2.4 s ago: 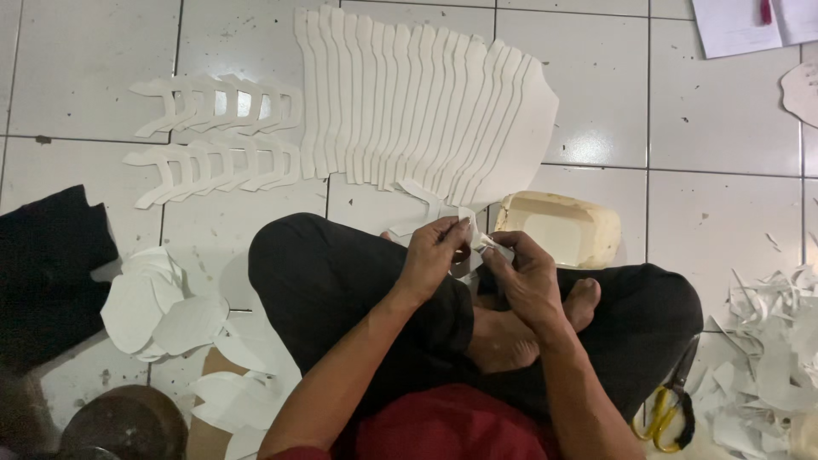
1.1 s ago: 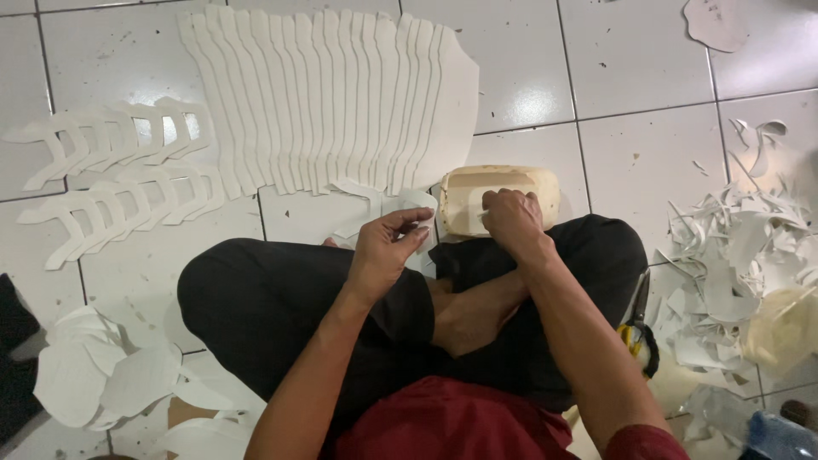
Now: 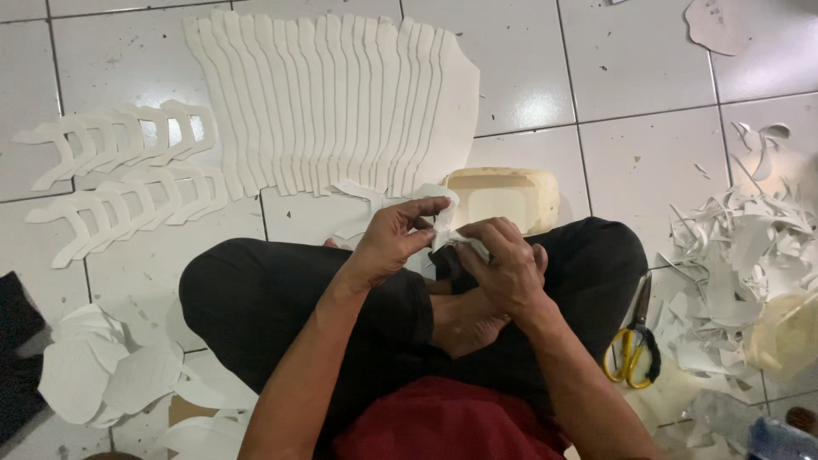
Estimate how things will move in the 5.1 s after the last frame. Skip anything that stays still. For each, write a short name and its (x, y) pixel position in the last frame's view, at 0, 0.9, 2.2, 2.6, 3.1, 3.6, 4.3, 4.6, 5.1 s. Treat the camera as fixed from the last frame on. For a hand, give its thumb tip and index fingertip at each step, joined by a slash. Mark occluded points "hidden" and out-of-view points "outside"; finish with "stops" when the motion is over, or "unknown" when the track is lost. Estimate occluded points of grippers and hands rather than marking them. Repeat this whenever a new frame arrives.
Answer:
white U-shaped cutout piece: (442, 215) (435, 222) (440, 214) (440, 224) (426, 217) (430, 215) (441, 225) (443, 228) (425, 222)
small folded white glue applicator: (470, 243) (487, 208) (468, 235) (482, 218) (483, 213) (475, 227) (466, 233) (473, 222) (481, 213)
left hand: (437, 233)/(446, 201) (431, 231)/(439, 206) (439, 219)/(441, 199) (438, 228)/(444, 211) (427, 224)/(437, 213) (428, 223)/(440, 203) (435, 236)/(445, 210) (434, 242)/(442, 214) (422, 226)/(431, 212)
right hand: (458, 243)/(460, 233) (474, 206)/(482, 196) (460, 236)/(462, 225) (469, 219)/(475, 209) (485, 218)/(485, 212) (468, 227)/(473, 215) (457, 235)/(459, 225) (462, 220)/(466, 212) (481, 220)/(483, 213)

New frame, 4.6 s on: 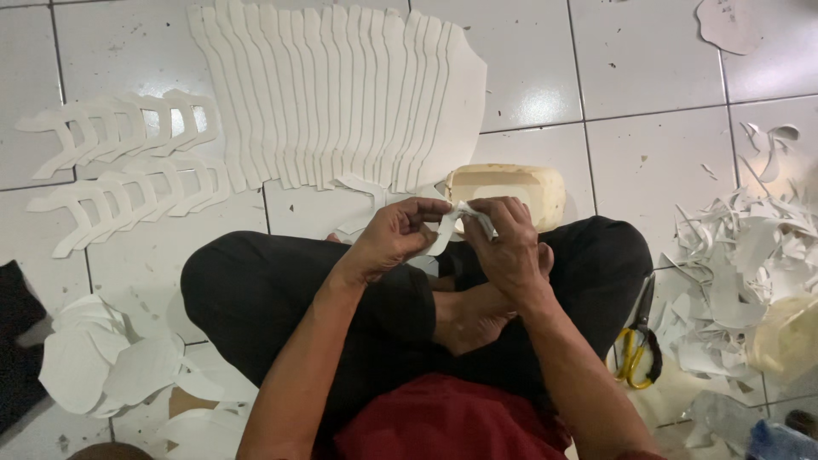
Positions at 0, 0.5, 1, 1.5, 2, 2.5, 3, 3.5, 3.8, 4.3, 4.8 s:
white U-shaped cutout piece: (447, 224) (429, 217) (431, 212) (436, 222) (428, 217) (435, 210) (445, 214) (447, 220) (446, 221) (445, 222) (400, 215)
small folded white glue applicator: (478, 218) (484, 209) (483, 219) (464, 231) (489, 205) (495, 202) (472, 224) (479, 215) (481, 216) (462, 239) (491, 205)
left hand: (438, 238)/(446, 210) (426, 221)/(435, 208) (431, 217)/(436, 199) (435, 222)/(441, 197) (429, 226)/(433, 205) (428, 220)/(436, 195) (437, 226)/(446, 198) (444, 234)/(452, 196) (443, 235)/(451, 198) (439, 238)/(446, 200) (392, 211)/(401, 197)
right hand: (467, 217)/(471, 208) (485, 217)/(487, 209) (473, 223)/(481, 210) (455, 233)/(459, 222) (486, 209)/(491, 202) (487, 205)/(492, 193) (463, 223)/(463, 210) (469, 212)/(472, 205) (473, 213)/(476, 205) (450, 240)/(454, 231) (483, 204)/(491, 196)

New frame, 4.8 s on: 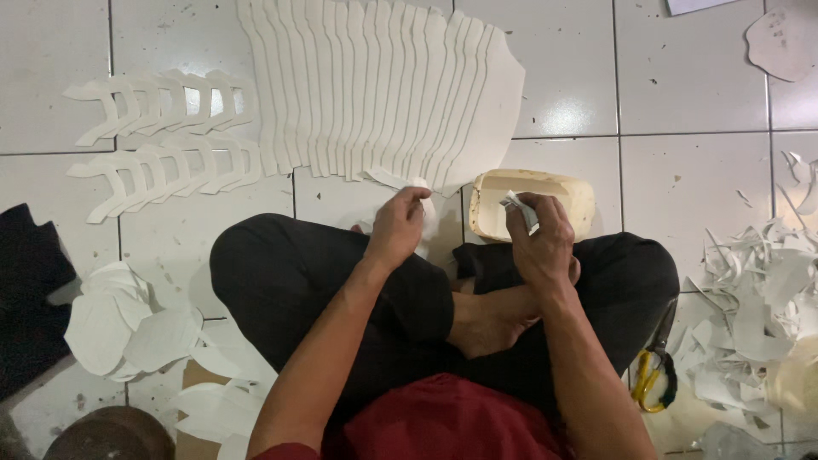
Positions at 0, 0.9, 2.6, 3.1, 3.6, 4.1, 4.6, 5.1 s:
white U-shaped cutout piece: (426, 212) (397, 192) (68, 102) (84, 113) stops
white U-shaped cutout piece: (394, 181) (394, 181) (394, 181) (394, 181) (394, 181) (394, 181) (403, 198) (409, 198)
small folded white glue applicator: (520, 210) (523, 205) hidden hidden (587, 210) (539, 202) (535, 199) (529, 195)
left hand: (419, 207)/(429, 194) (390, 200)/(377, 191) (49, 128)/(33, 115) (60, 145)/(46, 135) (57, 144)/(29, 134) (238, 120)/(246, 141) (385, 219)/(384, 212) (400, 214)/(404, 209)

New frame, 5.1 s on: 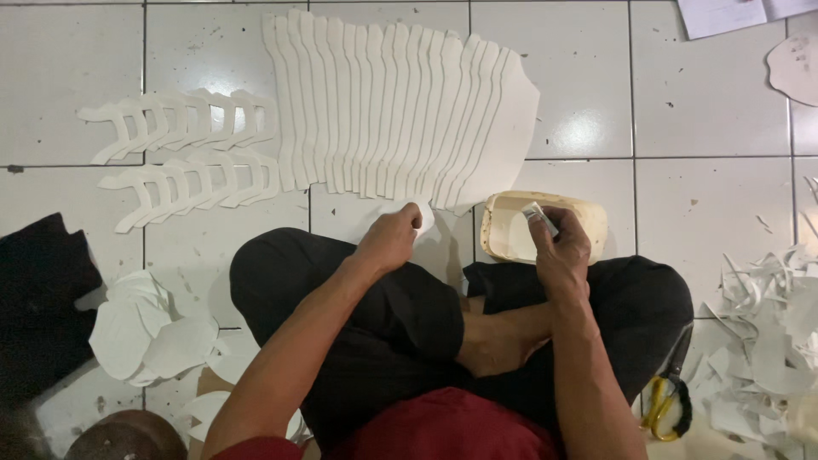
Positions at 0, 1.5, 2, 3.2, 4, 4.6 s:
white U-shaped cutout piece: (421, 217) (451, 252) (461, 226) (502, 239) (501, 242) (477, 234)
small folded white glue applicator: (539, 218) (532, 235) (527, 239) (522, 267) (521, 263) (525, 236)
left hand: (412, 233)/(416, 228) (448, 262)/(446, 249) (471, 258)/(471, 235) (493, 263)/(503, 226) (493, 269)/(505, 226) (475, 248)/(483, 225)
right hand: (537, 218)/(542, 212) (523, 239)/(531, 229) (530, 243)/(529, 235) (511, 263)/(515, 252) (515, 257)/(522, 247) (524, 240)/(528, 233)

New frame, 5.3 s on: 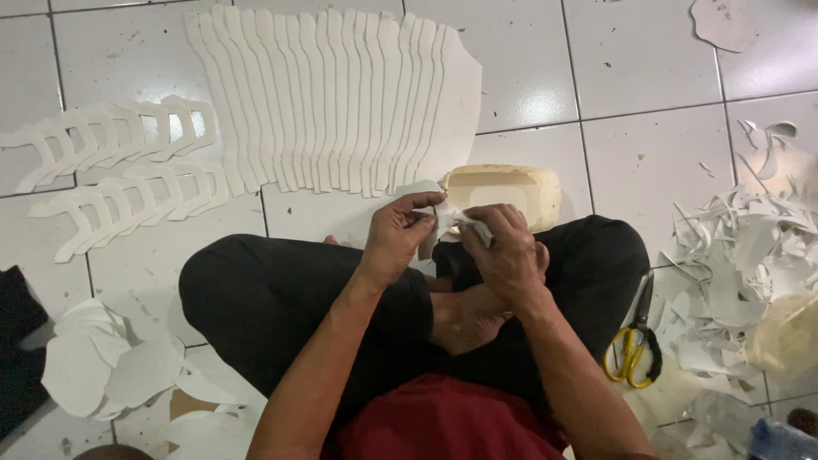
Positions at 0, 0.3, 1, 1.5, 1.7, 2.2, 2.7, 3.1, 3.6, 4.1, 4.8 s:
small folded white glue applicator: (470, 226) (468, 232) (479, 214) (462, 235) (468, 227) (471, 222) (484, 204) (491, 202) (471, 223) (480, 211) (492, 200)
right hand: (464, 226)/(468, 215) (458, 231)/(462, 220) (480, 218)/(483, 213) (454, 233)/(457, 222) (456, 230)/(460, 219) (461, 222)/(466, 214) (480, 209)/(485, 201) (485, 209)/(489, 197) (462, 226)/(465, 215) (471, 212)/(476, 201) (485, 206)/(489, 196)

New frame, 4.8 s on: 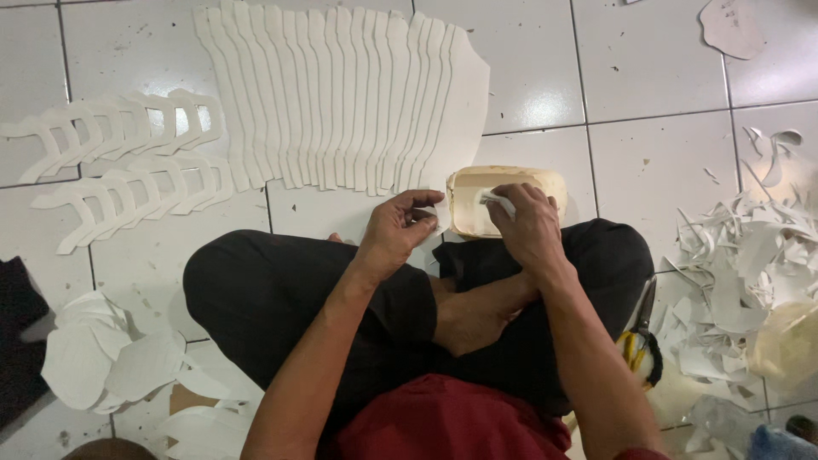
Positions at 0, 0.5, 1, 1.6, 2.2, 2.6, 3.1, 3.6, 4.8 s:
white U-shaped cutout piece: (435, 212) (448, 218) (440, 213) (444, 211) (451, 220) (450, 224) (449, 225) (448, 224) (341, 209)
small folded white glue applicator: (497, 202) (481, 228) (492, 209) (497, 208) (471, 242) (482, 221) (468, 242) (471, 234) (383, 225)
left hand: (435, 223)/(441, 198) (444, 225)/(448, 197) (439, 228)/(443, 207) (438, 228)/(443, 198) (444, 233)/(451, 199) (446, 242)/(451, 205) (444, 238)/(451, 201) (441, 238)/(446, 201) (274, 216)/(247, 195)
right hand: (490, 207)/(494, 197) (469, 231)/(472, 219) (488, 213)/(491, 204) (488, 212)/(493, 199) (459, 238)/(462, 229) (473, 220)/(479, 212) (458, 244)/(461, 235) (463, 236)/(465, 226) (380, 220)/(387, 215)

